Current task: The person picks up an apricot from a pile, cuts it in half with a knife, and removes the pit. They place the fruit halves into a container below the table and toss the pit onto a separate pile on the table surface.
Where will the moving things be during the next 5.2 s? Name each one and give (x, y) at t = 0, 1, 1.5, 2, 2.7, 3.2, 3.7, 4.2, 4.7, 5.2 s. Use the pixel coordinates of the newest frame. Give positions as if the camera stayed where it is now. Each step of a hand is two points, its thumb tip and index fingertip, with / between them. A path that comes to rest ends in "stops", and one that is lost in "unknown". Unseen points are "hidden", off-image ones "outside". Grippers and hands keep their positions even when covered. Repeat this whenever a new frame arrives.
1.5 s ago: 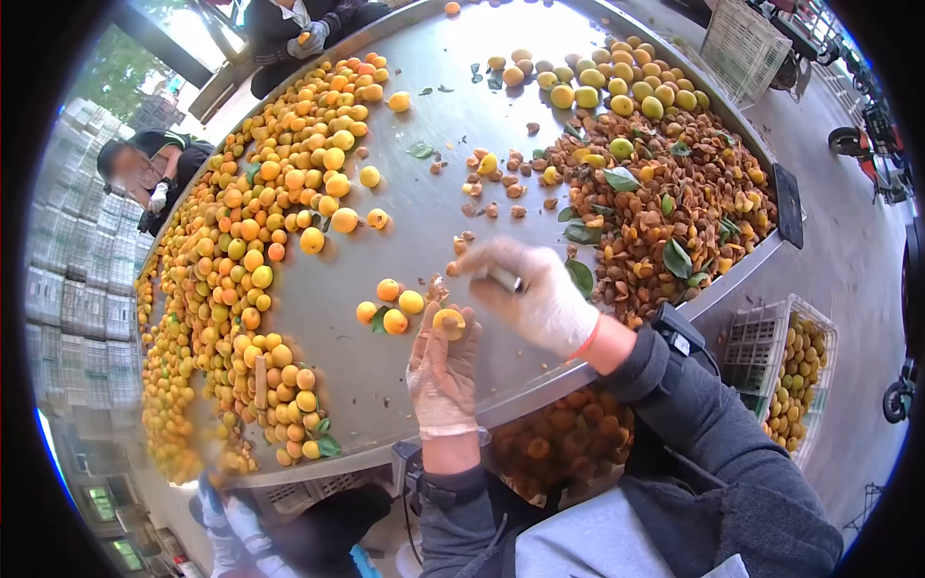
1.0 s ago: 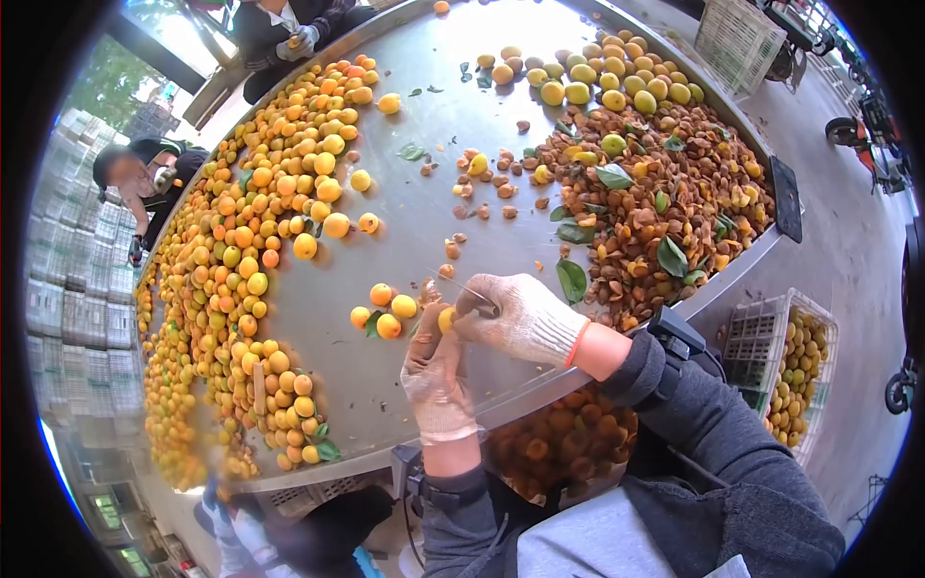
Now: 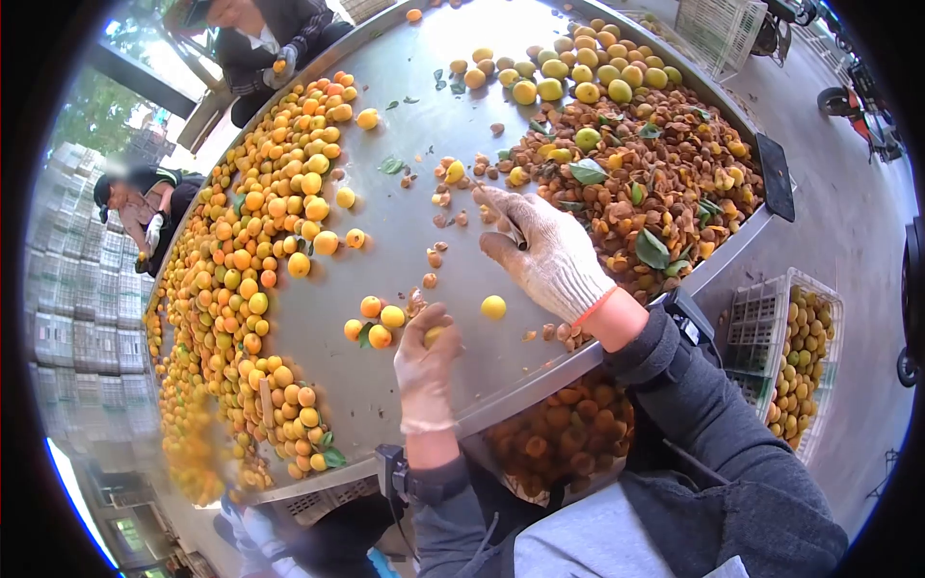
knife with red handle: (512, 230) (475, 265) (441, 363) (435, 358) (452, 309) (447, 318) (521, 249) (495, 263) (511, 254) (453, 316)
orange apricot: (380, 337) (379, 334) (391, 348) (403, 349) (407, 344) (402, 346) (453, 345) (460, 346) (459, 345) (435, 331)
left hand: (445, 324)/(438, 310) (378, 331)/(367, 325) (376, 361)/(384, 325) (407, 360)/(385, 332) (410, 354)/(348, 324) (384, 346)/(373, 316) (437, 340)/(415, 310) (448, 340)/(432, 315) (435, 335)/(438, 313) (438, 342)/(418, 312)
right hand: (493, 238)/(489, 194) (452, 285)/(444, 268) (446, 374)/(431, 369) (436, 369)/(421, 364) (433, 359)/(422, 336) (439, 340)/(444, 328) (467, 256)/(454, 237) (445, 281)/(432, 258) (481, 239)/(474, 224) (440, 334)/(448, 310)

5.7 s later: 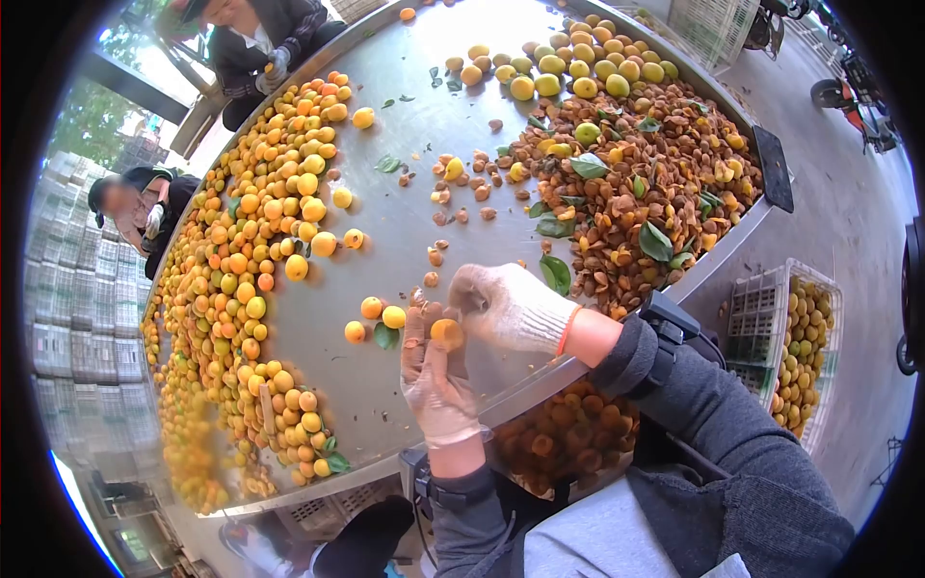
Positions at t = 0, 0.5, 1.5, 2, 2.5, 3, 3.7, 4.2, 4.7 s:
knife with red handle: (474, 301) (503, 261) (471, 343) (457, 360) (444, 362) (454, 366) (466, 308) (443, 299) (535, 240)
orange apricot: (447, 334) (495, 342) hidden hidden hidden hidden hidden hidden hidden
yellow apricot: (393, 318) (393, 318) (398, 348) (406, 348) (410, 358) (414, 356) (389, 344) (388, 347) (448, 348)
left hand: (442, 339)/(418, 309) (507, 343)/(488, 324) (404, 357)/(383, 320) (394, 362)/(398, 326) (419, 358)/(397, 329) (437, 363)/(387, 323) (390, 347)/(335, 328) (379, 356)/(366, 324) (435, 348)/(434, 322)
right hand: (461, 315)/(458, 297) (486, 281)/(476, 255) (471, 358)/(455, 352) (465, 377)/(441, 366) (456, 398)/(439, 404) (462, 377)/(448, 373) (457, 357)/(450, 353) (428, 335)/(436, 336) (477, 240)/(466, 227)

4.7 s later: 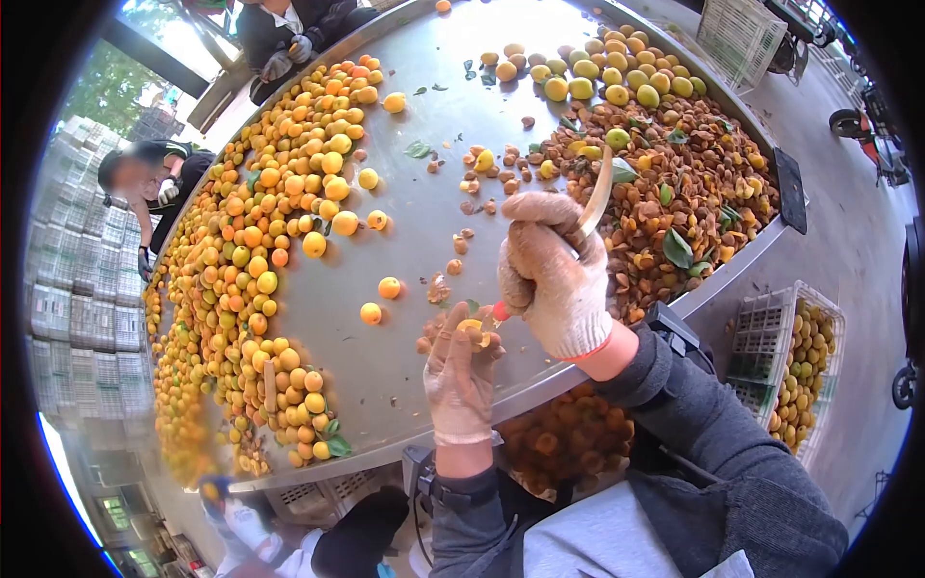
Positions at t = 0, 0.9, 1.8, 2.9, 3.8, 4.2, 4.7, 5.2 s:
knife with red handle: (581, 230) (534, 254) (470, 301) (542, 216) (475, 339) (467, 344) (467, 345) (496, 300)
yellow apricot: (473, 334) (480, 335) (437, 327) (547, 433) hidden hidden hidden hidden
orange apricot: (370, 314) (370, 314) (370, 314) (370, 314) (416, 327) (429, 333) (439, 338) (423, 334)
left hand: (461, 332)/(461, 307) (451, 328)/(471, 308) (424, 332)/(424, 310) (538, 429)/(520, 384) (400, 342)/(410, 303) (429, 343)/(423, 312) (457, 344)/(425, 316) (443, 337)/(413, 310)
right hand: (525, 224)/(515, 210) (510, 229)/(508, 216) (479, 332)/(467, 306) (508, 235)/(501, 240) (477, 344)/(463, 334) (470, 352)/(456, 341) (471, 345)/(440, 332) (483, 345)/(474, 349)

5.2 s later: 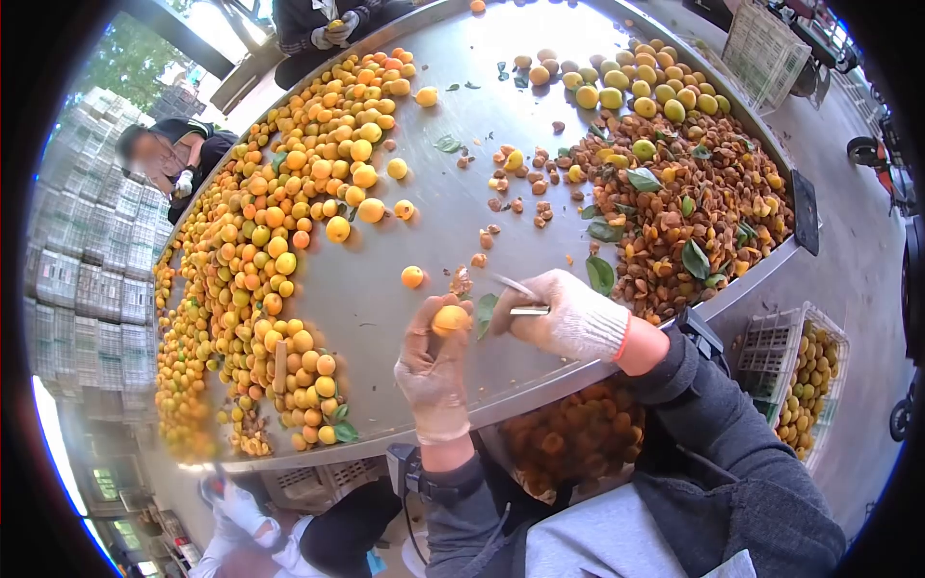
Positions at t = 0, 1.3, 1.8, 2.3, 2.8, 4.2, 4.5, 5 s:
knife with red handle: (525, 293) (498, 336) (495, 329) (512, 282) (572, 242) (593, 219) (540, 255) (575, 223)
orange apricot: (451, 321) (469, 321) (471, 318) (471, 319) (471, 321) (513, 312) (471, 309) (514, 326)
left hand: (470, 325)/(441, 297) (479, 328)/(454, 299) (488, 329)/(453, 293) (512, 331)/(466, 295) (450, 320)/(460, 300) (511, 317)/(505, 298) (456, 308)/(461, 286) (524, 319)/(519, 306)
right hand: (509, 336)/(500, 339) (499, 343)/(487, 331) (515, 360)/(506, 364) (501, 327)/(489, 311) (518, 270)/(506, 257) (558, 204)/(555, 187) (511, 258)/(496, 242) (539, 236)/(534, 233)

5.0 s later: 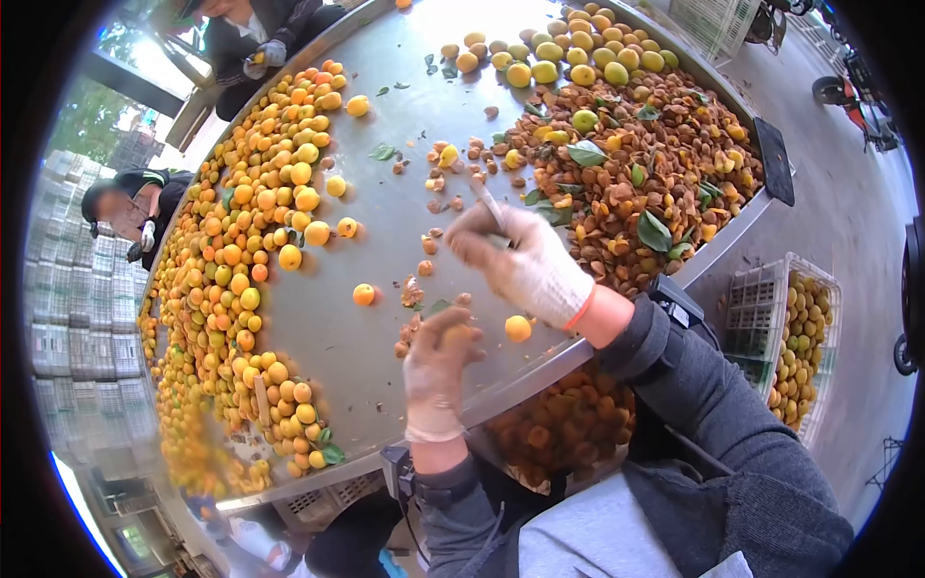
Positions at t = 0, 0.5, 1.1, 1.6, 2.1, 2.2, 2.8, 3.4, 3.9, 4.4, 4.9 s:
knife with red handle: (497, 221) (536, 180) (520, 217) (445, 342) (440, 338) (437, 336) (432, 351) (438, 334) (437, 334) (436, 345) (426, 333)
orange apricot: (457, 337) (497, 373) hidden hidden hidden hidden hidden hidden hidden hidden hidden
red-blushed orange apricot: (364, 295) (364, 295) (371, 292) (396, 335) (410, 333) (405, 332) (411, 347) (404, 326) (408, 325) (395, 335) (419, 336)
left hand: (468, 328)/(463, 313) (522, 376)/(500, 363) (378, 290)/(358, 275) (390, 351)/(383, 318) (416, 344)/(387, 317) (411, 344)/(384, 314) (424, 351)/(395, 320) (423, 332)/(385, 301) (418, 333)/(394, 299) (394, 345)/(386, 310) (422, 333)/(408, 310)
right hand: (459, 243)/(455, 240) (491, 202)/(487, 204) (487, 246)/(477, 249) (447, 349)/(440, 336) (450, 349)/(426, 337) (445, 344)/(419, 332) (444, 388)/(448, 390) (437, 329)/(419, 312) (442, 341)/(432, 336) (438, 348)/(419, 332) (439, 367)/(438, 369)

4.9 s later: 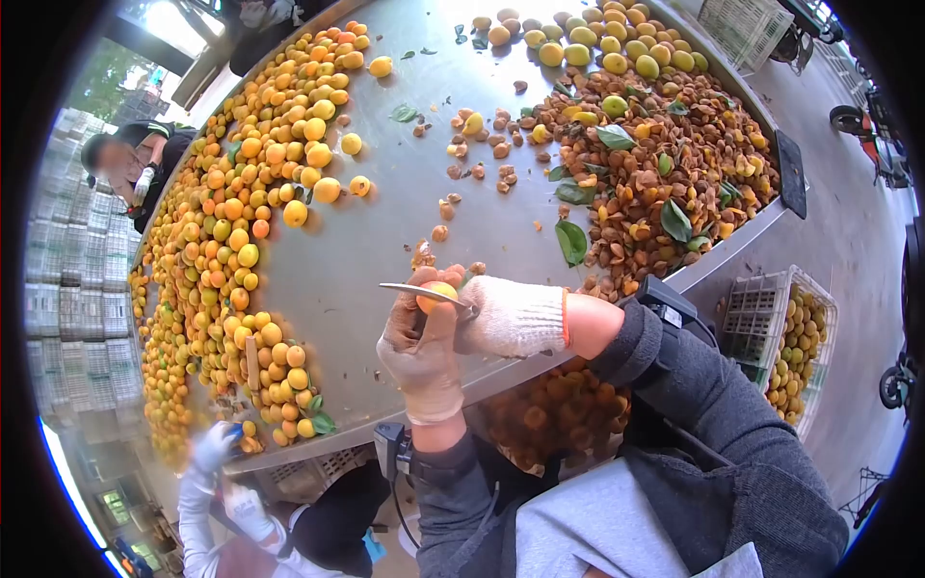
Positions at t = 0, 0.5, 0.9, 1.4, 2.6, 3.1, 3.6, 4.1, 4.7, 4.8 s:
knife with red handle: (442, 298) (456, 303) (456, 307) (454, 308) (446, 311) (491, 221) (528, 190) (544, 243) (549, 184) (495, 225)
red-blushed orange apricot: (437, 299) (421, 284) (423, 289) (423, 287) (413, 304) (407, 290) (426, 307) (433, 303) (440, 299) (441, 299)
left hand: (443, 296)/(428, 271) (418, 294)/(399, 258) (434, 293)/(418, 268) (414, 295)/(413, 268) (422, 304)/(399, 278) (404, 306)/(393, 274) (398, 303)/(417, 266) (454, 287)/(469, 267) (409, 283)/(421, 263) (417, 285)/(425, 262)
right hand: (454, 335)/(451, 337) (469, 309)/(451, 300) (467, 312)/(446, 294) (469, 312)/(458, 307) (455, 341)/(448, 339) (466, 282)/(450, 271) (480, 223)/(466, 212) (471, 230)/(456, 221) (503, 187)/(498, 171) (466, 239)/(459, 224)

